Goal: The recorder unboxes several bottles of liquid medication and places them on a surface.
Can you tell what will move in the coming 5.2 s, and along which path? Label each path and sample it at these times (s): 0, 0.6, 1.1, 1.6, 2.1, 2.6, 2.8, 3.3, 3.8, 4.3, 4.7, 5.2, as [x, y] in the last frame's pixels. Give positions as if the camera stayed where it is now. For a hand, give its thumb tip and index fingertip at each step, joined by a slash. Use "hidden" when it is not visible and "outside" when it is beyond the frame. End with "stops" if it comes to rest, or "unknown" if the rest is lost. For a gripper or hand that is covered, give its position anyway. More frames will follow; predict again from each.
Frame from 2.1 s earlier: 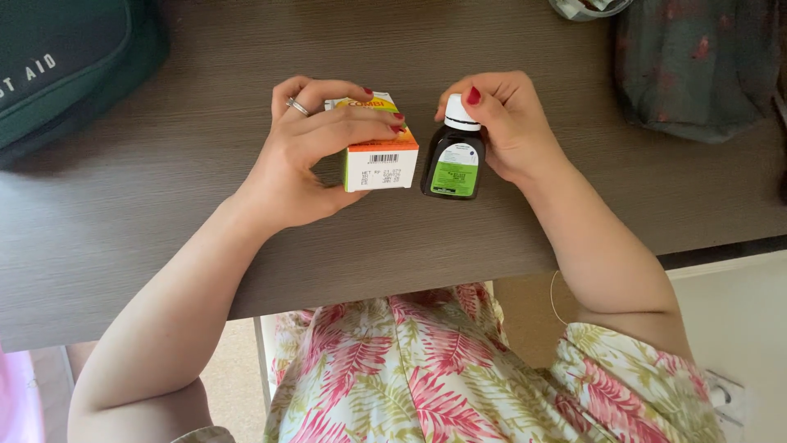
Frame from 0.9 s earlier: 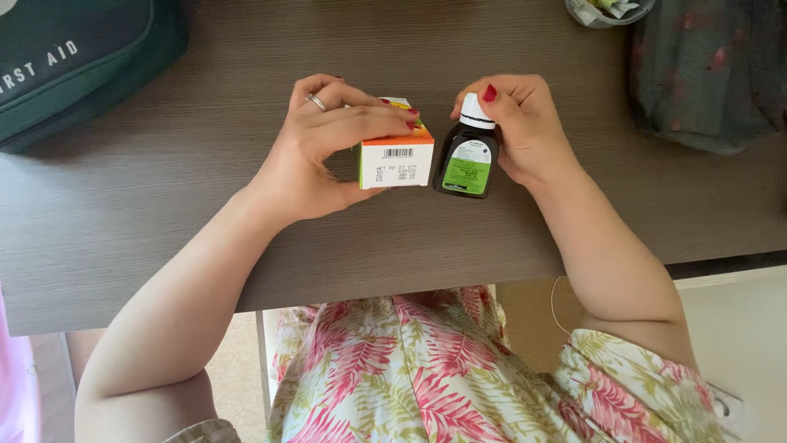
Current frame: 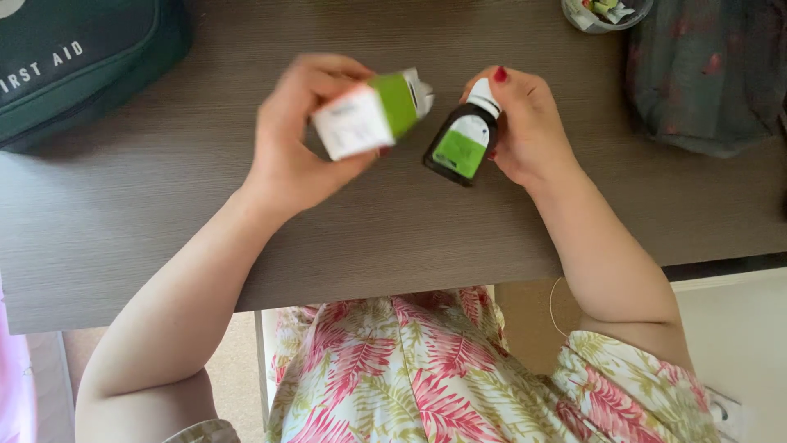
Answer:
green and white Combi medicine box: [371, 114] [379, 79] [366, 82] [378, 108] [400, 122] [401, 145] [401, 143] [401, 139] [405, 133] [403, 123] stops
flat dark bottle with green label: [465, 135] [474, 57] [455, 85] [404, 149] [445, 15] [389, 99] [426, 103] [419, 122] [404, 125] hidden hidden hidden
left hand: [381, 149]/[363, 101] [339, 100]/[313, 66] [345, 129]/[330, 49] [366, 162]/[358, 75] [375, 146]/[361, 143] [371, 151]/[373, 130] [373, 151]/[367, 123] [369, 144]/[364, 117] [380, 147]/[382, 117] [379, 147]/[382, 118] [377, 148]/[370, 113] [374, 146]/[377, 100]
right hand: [493, 74]/[470, 102] [532, 46]/[497, 62] [498, 84]/[502, 69] [445, 152]/[444, 120] [505, 39]/outside [433, 105]/[435, 70] [464, 115]/[471, 75] [459, 137]/[428, 128] [447, 128]/[439, 115] [432, 126]/[422, 96] [431, 106]/[422, 88] [420, 102]/[415, 81]

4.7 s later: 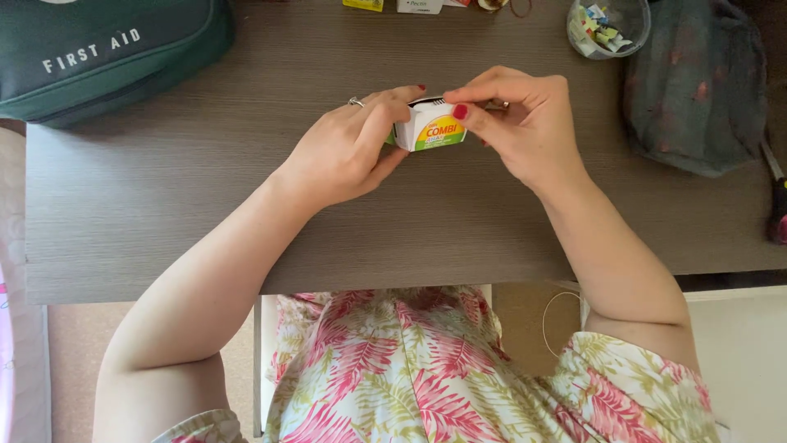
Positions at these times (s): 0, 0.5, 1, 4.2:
green and white Combi medicine box: [428, 126] [425, 123] [424, 119] [417, 55]
yellow and orange medicine box: [363, 4] [363, 4] [363, 4] [357, 26]
left hand: [402, 149]/[402, 114] [399, 148]/[408, 103] [400, 144]/[408, 108] [361, 78]/outside
right hand: [456, 112]/[449, 95] [446, 108]/[443, 89] [447, 86]/[447, 83] unknown

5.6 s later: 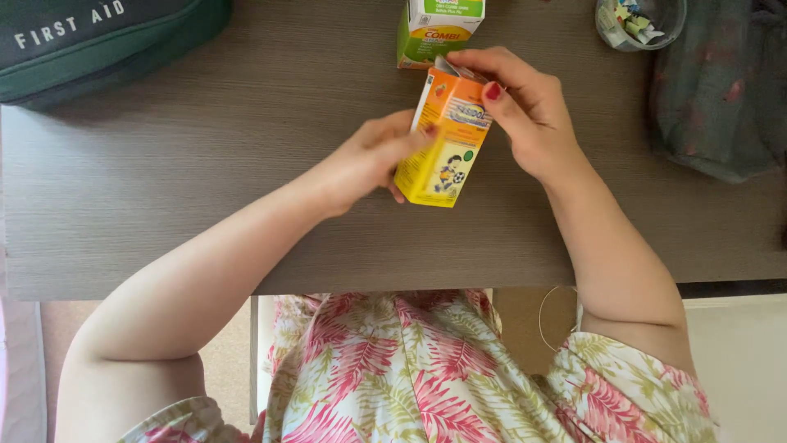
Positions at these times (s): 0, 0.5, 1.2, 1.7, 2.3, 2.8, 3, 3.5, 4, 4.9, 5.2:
yellow and orange medicine box: [444, 135] [447, 134] [456, 141] [404, 102] [400, 95] [392, 89] [393, 87] [390, 84] [386, 82] [362, 85] [299, 24]
left hand: [431, 139]/[443, 137] [430, 151]/[440, 145] [433, 172]/[439, 137] [392, 117]/[388, 42] [388, 117]/[384, 43] [383, 105]/[378, 38] [381, 103]/[375, 37] [379, 96]/[373, 35] [375, 94]/[368, 34] [363, 77]/[339, 14] outside
right hand: [480, 89]/[452, 69] [504, 86]/[472, 53] [501, 91]/[477, 61] [445, 130]/[469, 70] [443, 125]/[474, 85] [483, 83]/[479, 93] [464, 88]/[459, 79] [461, 100]/[453, 69] [477, 102]/[466, 85] [434, 125]/[406, 100] [460, 101]/[445, 75]

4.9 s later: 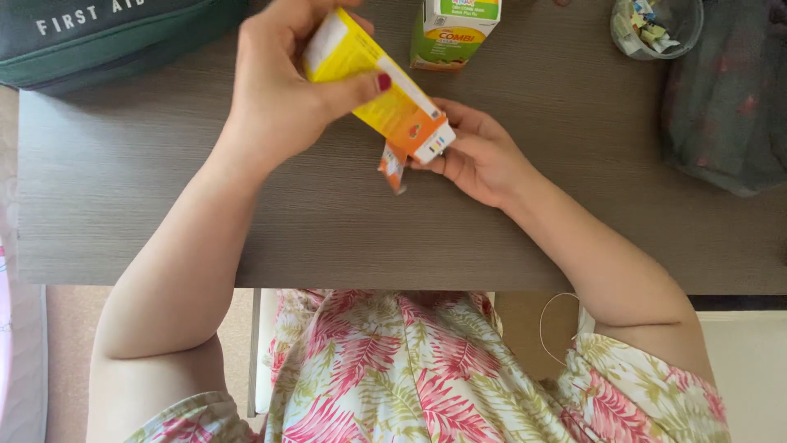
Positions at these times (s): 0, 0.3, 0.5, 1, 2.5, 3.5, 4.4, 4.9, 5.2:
yellow and orange medicine box: [375, 86] [315, 24] [259, 60] [331, 213] [370, 234] [372, 235] [375, 244] stops
round brown bottle with yellow label: hidden [431, 95] [441, 114] [461, 148] [462, 144] [464, 137] [461, 158] stops
left hand: [376, 79]/[355, 15] outside outside [393, 149]/[427, 153] [437, 169]/[460, 171] [426, 171]/[461, 153] [431, 182]/[469, 166] [427, 184]/[459, 172] [425, 185]/[458, 169]
right hand: [444, 127]/[416, 101] [470, 105]/[457, 78] [482, 100]/[471, 84] [495, 113]/[485, 96] [490, 134]/[477, 82] [494, 120]/[467, 99] [475, 124]/[465, 122] [471, 125]/[468, 129] [469, 127]/[465, 128]

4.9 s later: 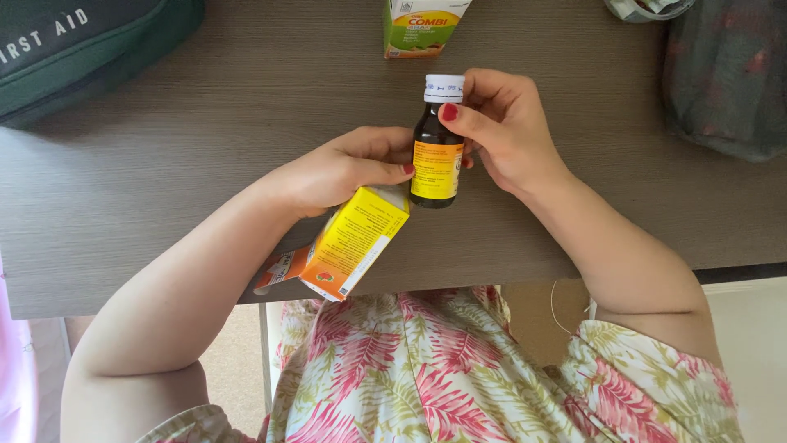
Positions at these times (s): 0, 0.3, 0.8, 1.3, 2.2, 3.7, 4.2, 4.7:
yellow and orange medicine box: [354, 240] [354, 240] [347, 195] [344, 141] [303, 56] [419, 139] [429, 164] [429, 176]
round brown bottle with yellow label: [438, 145] [437, 145] [535, 87] [473, 120] [466, 138] [521, 95] [481, 139] [479, 167]
left hand: [408, 175]/[442, 159] [405, 177]/[441, 156] [369, 95]/[405, 108] [285, 10]/[346, 48] outside [403, 143]/[431, 128] [398, 147]/[397, 128] [411, 172]/[395, 140]
right hand: [448, 109]/[447, 113] [446, 111]/[444, 113] [569, 101]/[545, 54] [505, 81]/[468, 78] [490, 88]/[449, 110] [561, 144]/[581, 65] [489, 191]/[524, 134] [496, 206]/[518, 180]

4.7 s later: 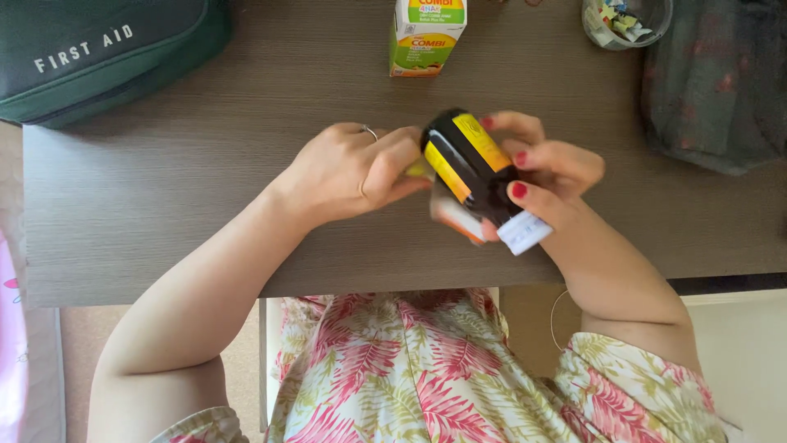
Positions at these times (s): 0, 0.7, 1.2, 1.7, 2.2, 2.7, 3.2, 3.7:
yellow and orange medicine box: [433, 185] [414, 139] [416, 132] [411, 126] [400, 102] [420, 130] [427, 144] [426, 143]
round brown bottle with yellow label: [480, 175] [495, 169] [448, 141] [436, 121] [412, 91] hidden hidden hidden
left hand: [416, 181]/[401, 150] [403, 159]/[401, 106] [390, 152]/[398, 111] [399, 146]/[404, 107] [399, 139]/[393, 80] [428, 177]/[423, 102] [441, 177]/[417, 109] [437, 176]/[408, 96]
right hand: [496, 212]/[516, 187] [511, 211]/[553, 164] [434, 158]/[455, 129] [446, 147]/[438, 129] [442, 130]/[443, 98] [432, 153]/[437, 110] [422, 177]/[411, 143] [417, 176]/[399, 140]

